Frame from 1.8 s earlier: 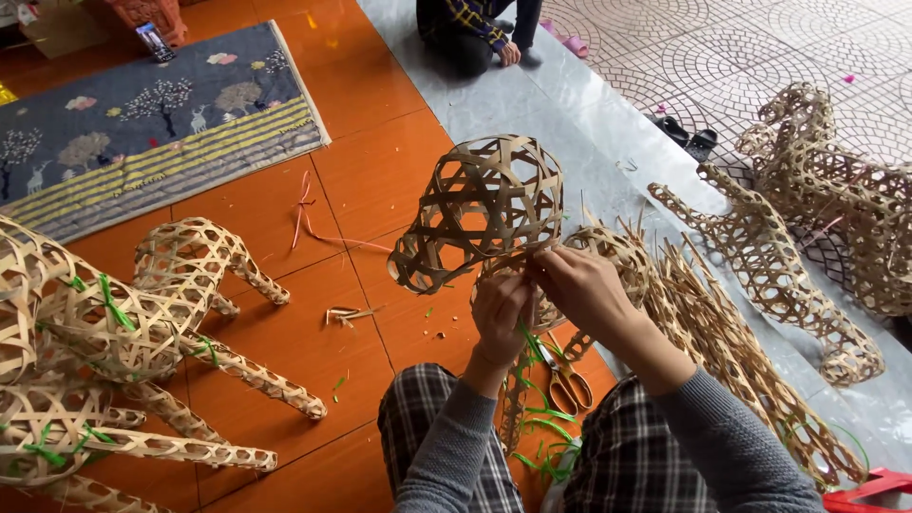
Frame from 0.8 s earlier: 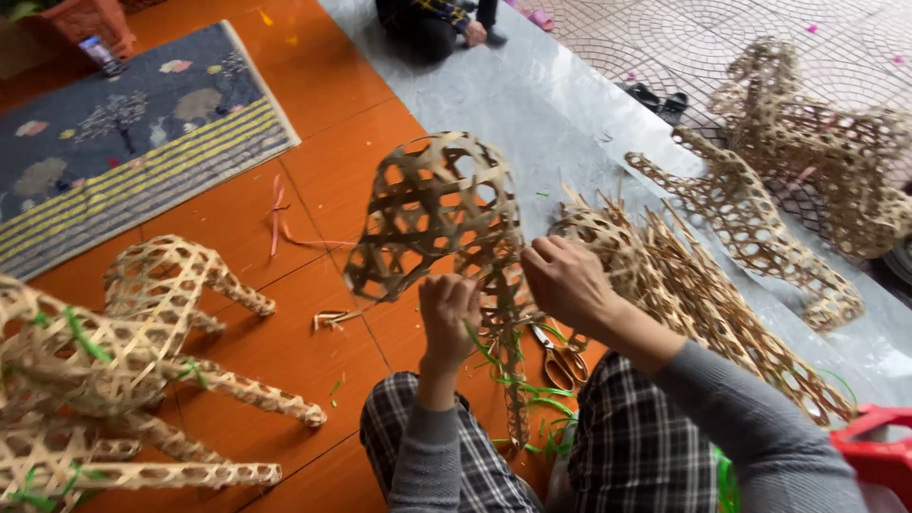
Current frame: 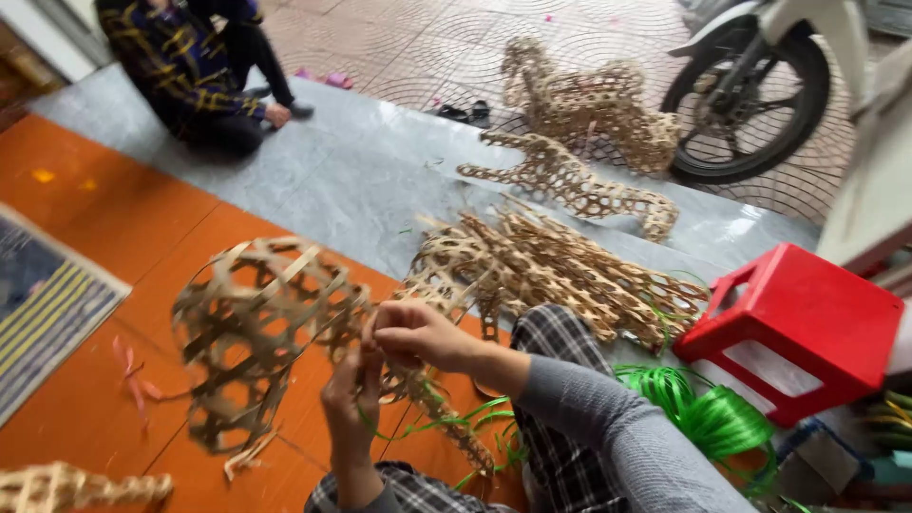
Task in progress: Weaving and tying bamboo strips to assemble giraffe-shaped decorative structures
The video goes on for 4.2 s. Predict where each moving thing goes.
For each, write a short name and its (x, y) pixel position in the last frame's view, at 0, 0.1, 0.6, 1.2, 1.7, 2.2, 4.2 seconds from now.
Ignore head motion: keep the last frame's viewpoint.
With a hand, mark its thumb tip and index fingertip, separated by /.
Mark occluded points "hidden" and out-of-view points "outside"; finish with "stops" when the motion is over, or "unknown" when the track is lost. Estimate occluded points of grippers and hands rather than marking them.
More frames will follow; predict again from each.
woven bamboo giraffe frame: (349, 321) (339, 317) (350, 335) (340, 335) (333, 338) (332, 337) (301, 358)
scissors with brass-coloured handles: (460, 387) (460, 387) (460, 387) (460, 387) (460, 387) (460, 387) (468, 362)
green plastic ribbon strip: (368, 413) (362, 412) (393, 400) (393, 367) (421, 350) (426, 330) (286, 371)
left hand: (374, 360)/(381, 349) (367, 361)/(377, 344) (379, 356)/(375, 365) (374, 363)/(373, 359) (369, 365)/(370, 364) (350, 367)/(336, 353) (290, 378)/(297, 379)
right hand: (374, 331)/(381, 340) (373, 338)/(379, 345) (387, 354)/(382, 351) (380, 381)/(384, 383) (373, 358)/(334, 345) (365, 362)/(355, 361) (466, 363)/(464, 369)

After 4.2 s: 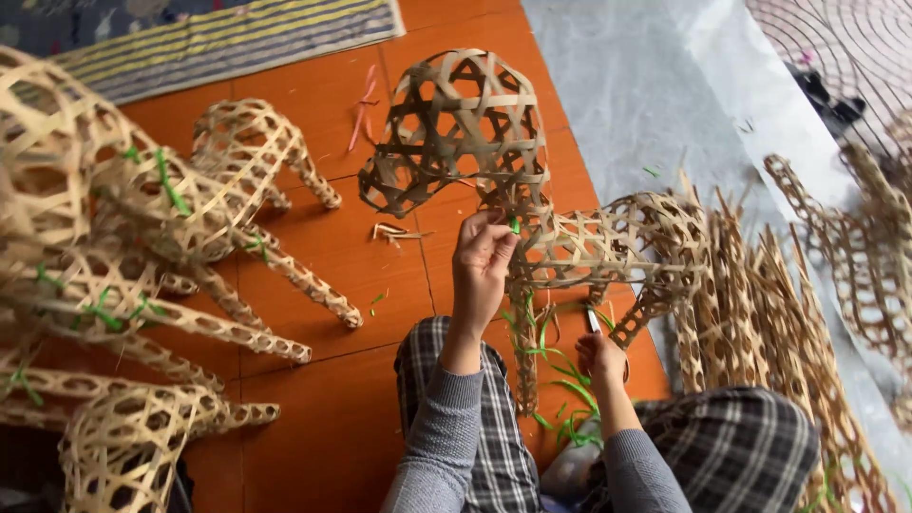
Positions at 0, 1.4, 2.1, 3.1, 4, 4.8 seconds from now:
woven bamboo giraffe frame: (534, 228) (547, 224) (559, 224) (569, 228) (562, 228) (564, 237)
scissors with brass-coloured handles: (597, 335) (568, 350) (559, 283) (625, 245) (612, 258) (611, 286)
narrow woven bamboo leg tube: hidden hidden hidden hidden (767, 208) (811, 384)
green plastic ribbon strip: (514, 227) (515, 219) (535, 218) (545, 238) (546, 228) (551, 241)
left hand: (513, 236)/(515, 240) (503, 232)/(511, 236) (513, 227)/(520, 240) (528, 249)/(526, 265) (524, 250)/(523, 265) (534, 253)/(532, 268)
right hand: (595, 335)/(589, 337) (555, 367)/(545, 352) (559, 281)/(529, 291) (599, 240)/(631, 291) (586, 261)/(598, 266) (586, 292)/(587, 284)

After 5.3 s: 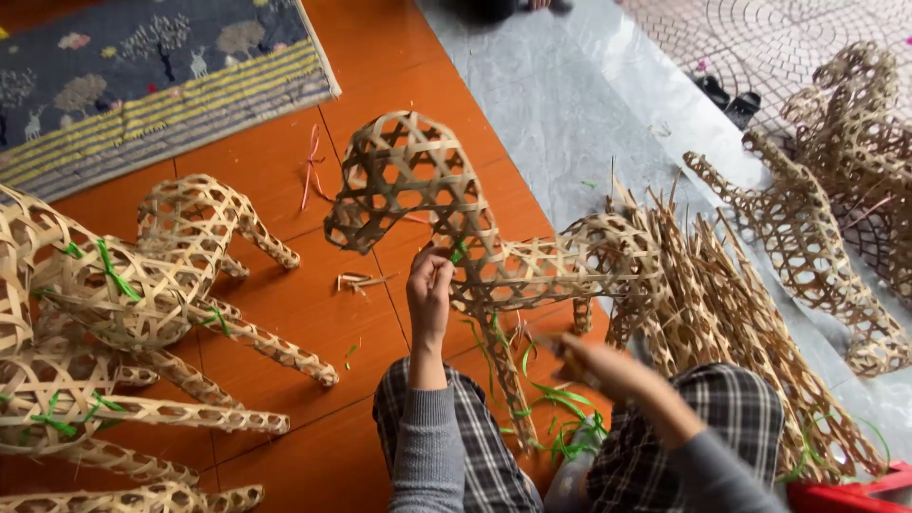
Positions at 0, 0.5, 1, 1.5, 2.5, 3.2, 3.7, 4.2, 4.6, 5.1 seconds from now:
woven bamboo giraffe frame: (487, 256) (487, 260) (511, 265) (510, 265) (504, 259) (489, 268) (504, 274) (520, 275) stops
scissors with brass-coloured handles: (559, 346) (519, 389) (547, 379) (546, 393) stops
narrow woven bamboo leg tube: hidden hidden hidden hidden hidden (821, 261) (826, 328) (554, 297) (470, 265) (506, 269)
green plastic ribbon strip: (457, 254) (443, 254) (469, 257) (497, 269) (476, 272) (460, 282) (480, 286) stops
left hand: (450, 264)/(455, 277) (444, 262)/(450, 270) (479, 267)/(482, 270) (513, 275)/(515, 277) (500, 337)/(497, 331) (507, 362)/(496, 333) (523, 361)/(526, 351) (546, 304)/(534, 286) (442, 265)/(449, 288) (428, 275)/(430, 273)
right hand: (548, 347)/(545, 355) (500, 385)/(504, 375) (538, 378)/(548, 389) (613, 361)/(606, 345) (778, 374)/(796, 358) (796, 316)/(812, 303) (821, 350)/(837, 329) (576, 312)/(568, 287) (620, 293)/(646, 249) (634, 287)/(647, 258)

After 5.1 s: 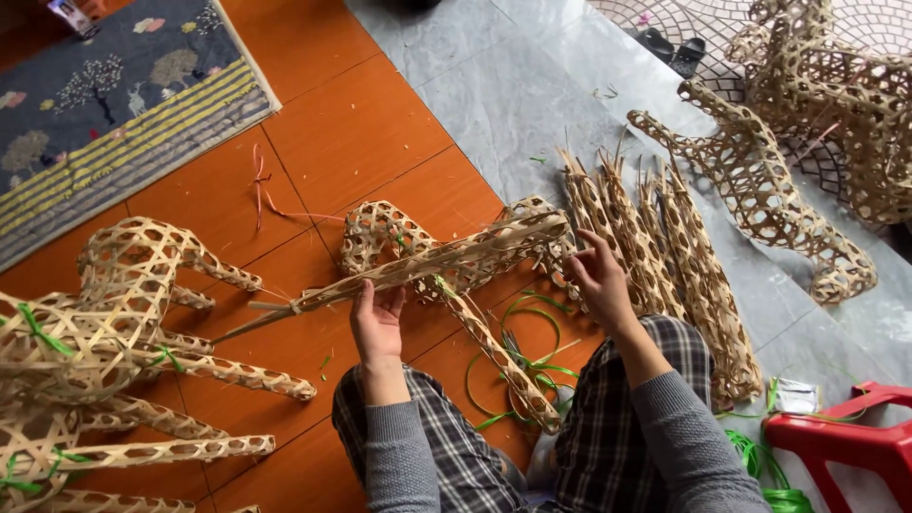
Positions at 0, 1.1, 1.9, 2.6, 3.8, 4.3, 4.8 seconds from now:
narrow woven bamboo leg tube: (420, 265) (342, 290) (344, 272) (407, 291) (399, 294) (422, 312) (417, 315)
left hand: (368, 279)/(372, 277) (340, 291)/(334, 292) (371, 283)/(358, 278) (409, 298)/(407, 287) (410, 283)/(398, 268) (427, 292)/(427, 289) (430, 302)/(421, 275)
right hand: (568, 258)/(578, 227) (642, 236)/(639, 237) (690, 242)/(710, 236) (633, 241)/(631, 230) (610, 251)/(607, 246) (532, 298)/(525, 290) (441, 310)/(434, 307)

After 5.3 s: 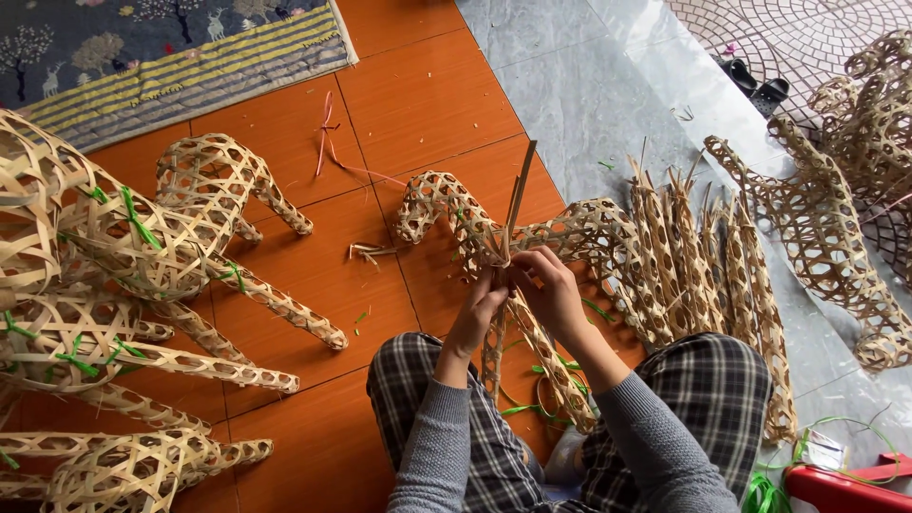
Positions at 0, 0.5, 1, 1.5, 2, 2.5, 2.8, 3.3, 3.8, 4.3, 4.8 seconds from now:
woven bamboo giraffe frame: (530, 242) (523, 246) (534, 209) stops
narrow woven bamboo leg tube: (499, 292) (406, 250) (367, 249) (390, 255) (403, 245) (442, 235) (444, 237) (494, 248) (505, 258) (506, 263) (460, 295)
green plastic ribbon strip: hidden (493, 263) (509, 224) stops
green plastic ribbon strip: (500, 358) (500, 358) (500, 358) (500, 358) (500, 358) (500, 358) (536, 314) (530, 255) (522, 256) (500, 259) (540, 284)
left hand: (513, 280)/(512, 246) (410, 247)/(400, 232) (379, 260)/(367, 241) (397, 262)/(388, 243) (410, 255)/(405, 238) (437, 246)/(434, 224) (445, 248)/(442, 226) (489, 266)/(495, 248) (502, 261)/(504, 232) (510, 267)/(516, 251) (540, 301)/(544, 290)
right hand: (511, 269)/(511, 259) (531, 353)/(517, 321) (533, 309)/(518, 300) (533, 341)/(534, 319) (565, 341)/(559, 323) (567, 338)/(573, 336) (540, 326)/(541, 334) (538, 267)/(524, 277) (532, 266)/(521, 273) (522, 275)/(512, 281) (571, 290)/(574, 300)

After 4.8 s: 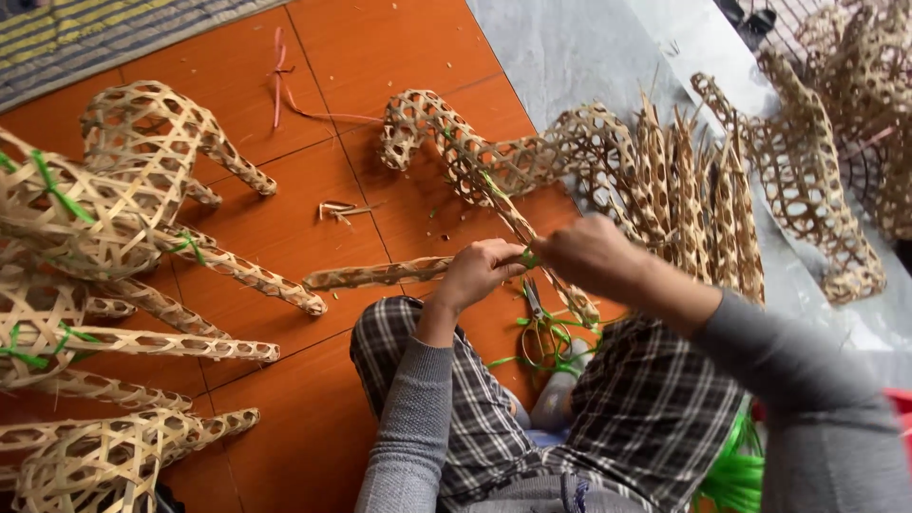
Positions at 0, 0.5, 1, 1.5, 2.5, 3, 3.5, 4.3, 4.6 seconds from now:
narrow woven bamboo leg tube: (442, 268) (485, 265) (432, 240) (429, 327) (438, 363) (442, 358) (418, 347) (405, 373) (428, 361)
green plastic ribbon strip: (529, 258) (644, 243) (607, 249) (570, 241) (571, 267) (585, 263) (556, 277) (523, 287) (561, 281)
left hand: (526, 270)/(530, 258) (531, 271)/(536, 264) (514, 197)/(501, 212) (511, 231)/(514, 236) (525, 261)/(533, 258) (533, 255)/(536, 248) (504, 262)/(518, 254) (475, 258)/(474, 260) (519, 261)/(507, 277)
right hand: (559, 258)/(562, 268) (557, 252)/(556, 260) (515, 250)/(508, 245) (530, 243)/(530, 247) (529, 260)/(528, 255) (527, 254)/(530, 250) (523, 263)/(514, 251) (517, 265)/(523, 264) (514, 258)/(523, 254)

